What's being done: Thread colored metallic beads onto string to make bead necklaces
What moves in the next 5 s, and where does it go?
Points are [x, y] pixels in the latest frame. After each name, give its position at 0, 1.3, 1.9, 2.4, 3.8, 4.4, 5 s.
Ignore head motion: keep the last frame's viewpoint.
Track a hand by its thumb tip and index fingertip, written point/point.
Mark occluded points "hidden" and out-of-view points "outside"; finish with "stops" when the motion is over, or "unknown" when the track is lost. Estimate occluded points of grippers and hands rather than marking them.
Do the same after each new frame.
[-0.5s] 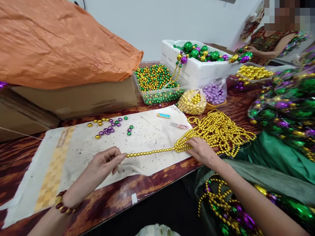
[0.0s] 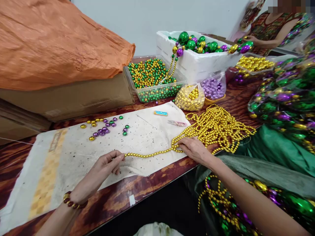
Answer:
left hand: [125, 156]/[123, 164] [129, 152]/[127, 150] [168, 151]/[169, 147] [172, 147]/[173, 147] [174, 138]/[176, 138] [173, 138]/[174, 137] [173, 142]/[176, 141]
right hand: [182, 145]/[178, 145] [182, 145]/[182, 147] [180, 142]/[179, 141] [184, 138]/[184, 139] [184, 133]/[182, 133] [184, 140]/[186, 139] [185, 145]/[186, 145]

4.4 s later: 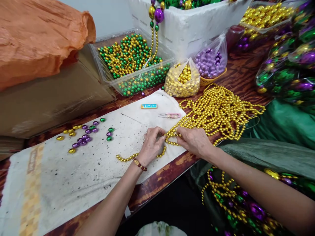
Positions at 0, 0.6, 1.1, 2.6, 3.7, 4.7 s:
short gold bead strand: [136, 155] [138, 154] [139, 154] [138, 153] [144, 154] [144, 154]
left hand: [165, 137]/[166, 135] [165, 141]/[168, 139] [165, 144]/[168, 141] [165, 154]/[168, 153] [104, 165]/[109, 159] [98, 172]/[103, 170]
right hand: [179, 136]/[180, 134] [180, 141]/[181, 141] [175, 137]/[176, 137] [185, 140]/[184, 140] [165, 137]/[167, 138] [172, 117]/[170, 114]

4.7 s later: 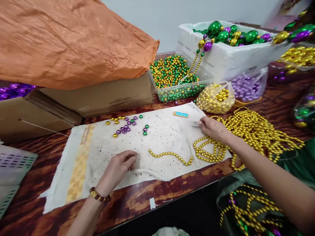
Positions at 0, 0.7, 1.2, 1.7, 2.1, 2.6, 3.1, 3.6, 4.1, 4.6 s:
short gold bead strand: [171, 153] [171, 153] [171, 153] [161, 154] [173, 154] [190, 161] [165, 154] stops
pink thread snips: [199, 124] [147, 152] [175, 128] [163, 149] [185, 137] [213, 147] [217, 153] [201, 156] [200, 153] [199, 157]
left hand: [137, 156]/[138, 156] [136, 153]/[137, 157] [139, 151]/[140, 152] [144, 145]/[145, 147] [148, 144]/[146, 144] [190, 152]/[194, 153] [191, 157]/[193, 157] stops
right hand: [204, 127]/[201, 124] [151, 154]/[153, 152] [176, 131]/[177, 132] [166, 152]/[166, 153] [186, 140]/[185, 141] [218, 150]/[215, 150] [221, 157]/[218, 157] [207, 159]/[206, 158] [205, 155]/[204, 155] [205, 160]/[204, 160]

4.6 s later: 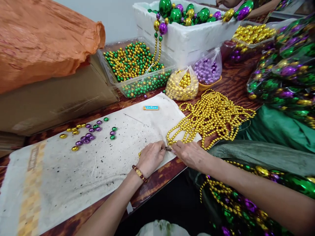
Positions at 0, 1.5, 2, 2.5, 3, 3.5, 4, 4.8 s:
short gold bead strand: [140, 154] [149, 132] [143, 137] [136, 141] [138, 140] [138, 136] [142, 132] [189, 70]
pink thread snips: [170, 149] [163, 124] stops
clear bag of purple beads: [207, 69] [204, 69] [203, 68] [211, 54] [198, 59] [157, 86] [157, 91] [163, 92]
left hand: [163, 150]/[165, 152] [143, 121]/[143, 126] unknown
right hand: [176, 151]/[176, 151] [209, 51]/[212, 52] [214, 36]/[213, 42] [230, 16]/[230, 19] outside [154, 59]/[155, 63] [156, 67]/[156, 71] [195, 51]/[191, 56]

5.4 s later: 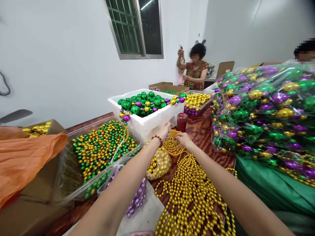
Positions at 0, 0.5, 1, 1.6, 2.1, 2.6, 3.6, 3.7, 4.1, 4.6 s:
long gold bead strand: [193, 195] [193, 195] [193, 195] [193, 195] [193, 195] [193, 195] [200, 201] stops
right hand: [174, 134]/[173, 136] [172, 122]/[170, 127] [179, 111]/[178, 114] [187, 113]/[186, 116] [247, 158]/[262, 167] outside outside outside outside outside

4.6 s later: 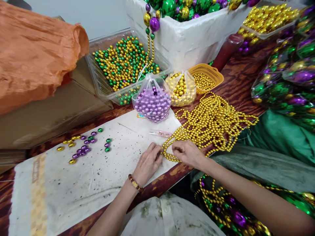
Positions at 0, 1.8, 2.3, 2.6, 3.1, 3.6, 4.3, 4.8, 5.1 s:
long gold bead strand: [212, 123] [221, 120] [224, 117] [222, 118] [206, 123] [204, 123] [205, 122] [207, 116] [205, 119]
right hand: [176, 150]/[176, 154] [180, 158]/[178, 161] [187, 143]/[185, 147] [189, 143]/[186, 143] [218, 116]/[222, 116] [227, 117]/[226, 117] [209, 119]/[209, 119] [201, 124]/[200, 123] [207, 120]/[207, 118]

